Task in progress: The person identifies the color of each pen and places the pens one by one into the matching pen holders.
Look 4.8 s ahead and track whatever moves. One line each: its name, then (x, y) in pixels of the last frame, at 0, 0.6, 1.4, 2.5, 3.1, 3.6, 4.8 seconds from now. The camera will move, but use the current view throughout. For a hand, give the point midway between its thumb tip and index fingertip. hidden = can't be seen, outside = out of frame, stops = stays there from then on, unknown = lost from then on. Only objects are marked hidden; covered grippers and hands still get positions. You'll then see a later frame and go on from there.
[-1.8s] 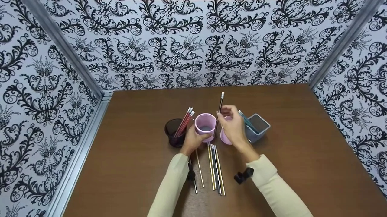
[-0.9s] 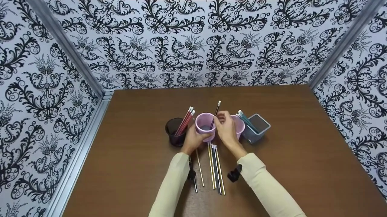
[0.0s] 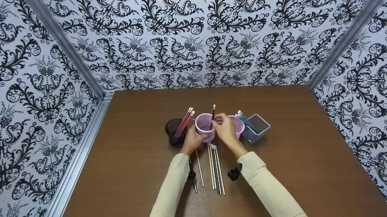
black pencil with white eraser: (212, 119) (203, 116) stops
black pencil with white eraser: (217, 170) (217, 170) (217, 170) (217, 170) (218, 170) (220, 166) (220, 142)
right hand: (214, 121) (220, 127) (219, 150) (219, 162) (218, 161) (219, 156) (220, 135)

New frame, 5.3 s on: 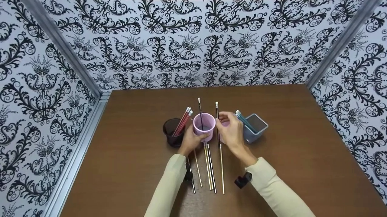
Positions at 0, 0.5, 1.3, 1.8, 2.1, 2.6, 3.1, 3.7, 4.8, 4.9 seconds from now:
black pencil with white eraser: (218, 124) (216, 111) (211, 114) (210, 119) (211, 118) (201, 115) stops
right hand: (219, 119) (219, 107) (213, 113) (212, 119) (213, 120) (218, 126) (214, 150) (211, 158) (214, 156) (216, 153)

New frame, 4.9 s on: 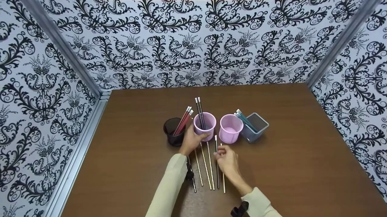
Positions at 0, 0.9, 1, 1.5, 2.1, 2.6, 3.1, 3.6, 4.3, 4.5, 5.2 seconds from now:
black pencil with white eraser: (217, 162) (217, 124) (216, 120) (216, 108) (209, 112) (209, 114) (206, 113) (203, 115) stops
left hand: (206, 128) (206, 128) (206, 128) (206, 128) (206, 128) (206, 128) (206, 128) (205, 128) (192, 146) (188, 154) (186, 157)
right hand: (217, 152) (217, 119) (216, 115) (217, 102) (209, 109) (209, 112) (209, 113) (216, 118) (212, 138) (213, 139) (209, 132)

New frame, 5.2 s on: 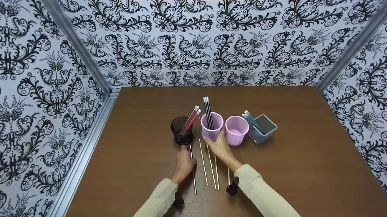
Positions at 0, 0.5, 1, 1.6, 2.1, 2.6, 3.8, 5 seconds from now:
black pencil with white eraser: (193, 169) (191, 170) (195, 156) (206, 127) (210, 105) (212, 108) (214, 112) (212, 111)
left hand: (192, 156) (196, 157) (201, 141) (209, 114) (211, 94) (212, 97) (214, 107) (215, 113)

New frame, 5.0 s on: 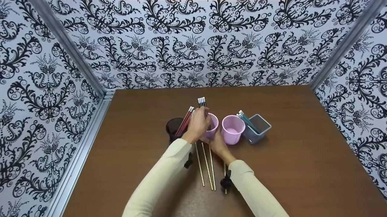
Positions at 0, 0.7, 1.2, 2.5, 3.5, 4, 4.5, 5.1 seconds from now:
yellow pencil with white eraser: (200, 164) (200, 164) (200, 164) (199, 163) (198, 162) (213, 139) (224, 119) (224, 105)
left hand: (210, 114) (203, 127) (194, 145) (198, 156) (203, 151) (218, 128) (227, 110) (224, 98)
right hand: (209, 131) (222, 144) (239, 142) (233, 134) stops

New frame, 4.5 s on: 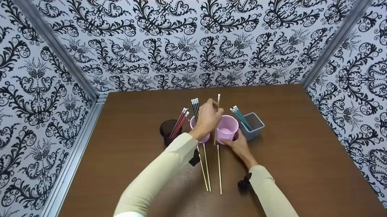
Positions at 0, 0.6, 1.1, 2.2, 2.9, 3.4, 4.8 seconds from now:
yellow pencil with white eraser: (216, 119) (217, 106) (217, 112) (217, 119) (221, 117) stops
left hand: (220, 110) (217, 99) (217, 106) (216, 116) (217, 119) (212, 129) (198, 151)

